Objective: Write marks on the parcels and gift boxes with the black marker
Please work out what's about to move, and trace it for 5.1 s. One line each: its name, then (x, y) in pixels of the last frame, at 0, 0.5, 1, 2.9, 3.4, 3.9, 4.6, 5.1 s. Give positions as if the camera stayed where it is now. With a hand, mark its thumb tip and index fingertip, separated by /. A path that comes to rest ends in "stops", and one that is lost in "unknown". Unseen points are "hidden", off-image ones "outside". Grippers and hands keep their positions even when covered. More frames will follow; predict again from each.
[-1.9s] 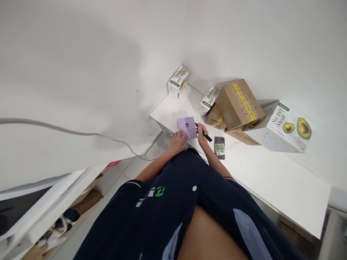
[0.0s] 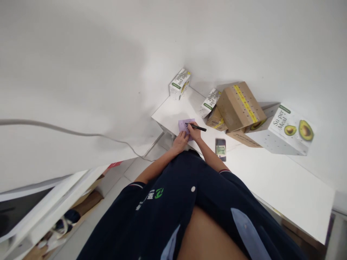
small purple dotted box: (185, 126) (188, 129) (188, 129) (194, 125) (194, 125) (189, 129) (187, 130) (186, 127)
black marker: (196, 127) (214, 132) (202, 131) stops
smartphone: (221, 149) (221, 149) (221, 149) (186, 141) (186, 141) (209, 139) (218, 149) (219, 149)
right hand: (189, 124)/(189, 125) (205, 131)/(206, 134) (203, 136)/(205, 136) (191, 133)/(183, 136) (193, 133)/(181, 134) (208, 137)/(211, 131) (208, 141)/(209, 139) (187, 133)/(187, 135)

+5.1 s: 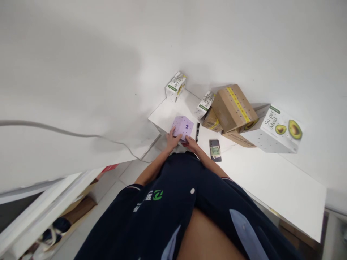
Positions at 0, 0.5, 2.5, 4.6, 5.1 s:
small purple dotted box: (182, 128) (165, 109) (164, 105) stops
small white avocado-print box: (205, 104) (205, 104) (180, 121) (183, 132) (184, 128)
left hand: (180, 135)/(175, 128) (169, 118)/(161, 111) (172, 136)/(173, 135) (177, 140)/(173, 131) (182, 137)/(175, 125)
right hand: (184, 135)/(184, 137) (189, 136)/(189, 136) (187, 128)/(190, 121) (196, 128)/(195, 128) (193, 128)/(194, 129)

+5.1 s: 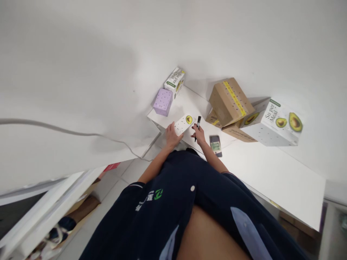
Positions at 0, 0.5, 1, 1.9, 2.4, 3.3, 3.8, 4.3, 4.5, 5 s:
black marker: (197, 128) (195, 129) (194, 129) (192, 132) (196, 134) (199, 119) (190, 125) (189, 125) (190, 125) (195, 121)
right hand: (193, 124)/(193, 126) (190, 126)/(191, 125) (190, 125)/(190, 125) (186, 127)/(187, 131) (195, 125)/(196, 133) (196, 114)/(194, 114) (182, 123)/(182, 124) (181, 122)/(182, 124) (181, 122)/(182, 124) (187, 119)/(187, 122)

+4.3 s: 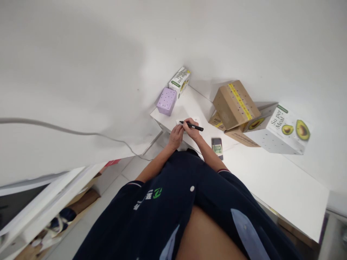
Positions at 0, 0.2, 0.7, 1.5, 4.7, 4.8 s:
black marker: (192, 126) (192, 126) (197, 122) (202, 132) stops
smartphone: (217, 148) (217, 148) (217, 148) (217, 148) (192, 137) (200, 137)
small white avocado-print box: (187, 125) (186, 124) (186, 125) (188, 125) (180, 122) (186, 123)
right hand: (184, 122)/(184, 124) (184, 122)/(184, 124) (190, 119)/(189, 122) (201, 136)/(203, 135) (199, 133)/(186, 133) (205, 135)/(195, 133)

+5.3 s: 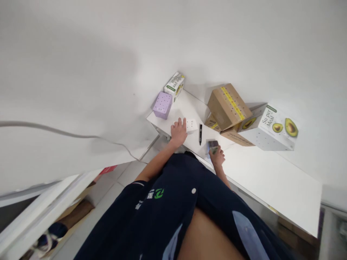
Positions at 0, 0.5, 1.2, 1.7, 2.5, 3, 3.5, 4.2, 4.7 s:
small white avocado-print box: (187, 126) (179, 123) (154, 93) stops
brown cardboard parcel with yellow tape: (229, 106) (229, 106) (229, 106) (227, 105) (183, 126) (182, 127) (184, 125) (189, 127) (185, 126)
left hand: (185, 133)/(185, 119) (177, 130)/(170, 121) (158, 114)/(145, 109) (174, 134)/(175, 129) (176, 139)/(176, 137) unknown
right hand: (211, 151)/(219, 146) (209, 151)/(216, 148) (219, 141)/(229, 136) (225, 118)/(239, 104) (181, 141)/(191, 129) (191, 136)/(190, 136) (194, 133)/(196, 130) (201, 127)/(198, 128) (188, 145)/(187, 146)

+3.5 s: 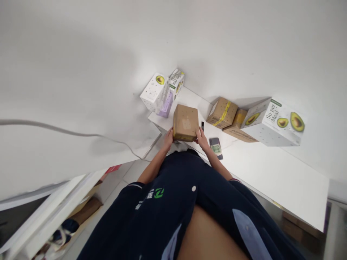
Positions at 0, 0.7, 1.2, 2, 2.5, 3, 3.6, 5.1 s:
left hand: (172, 127)/(174, 127) (172, 125)/(177, 125) (180, 132)/(182, 129) (179, 136)/(178, 130) (187, 139)/(186, 132) (192, 147)/(193, 132) stops
right hand: (196, 130)/(198, 127) (202, 124)/(199, 125) (190, 143)/(189, 144) (194, 135)/(192, 138) (201, 137)/(202, 137) (197, 122)/(197, 120) (189, 122)/(189, 124) (203, 119)/(201, 120)

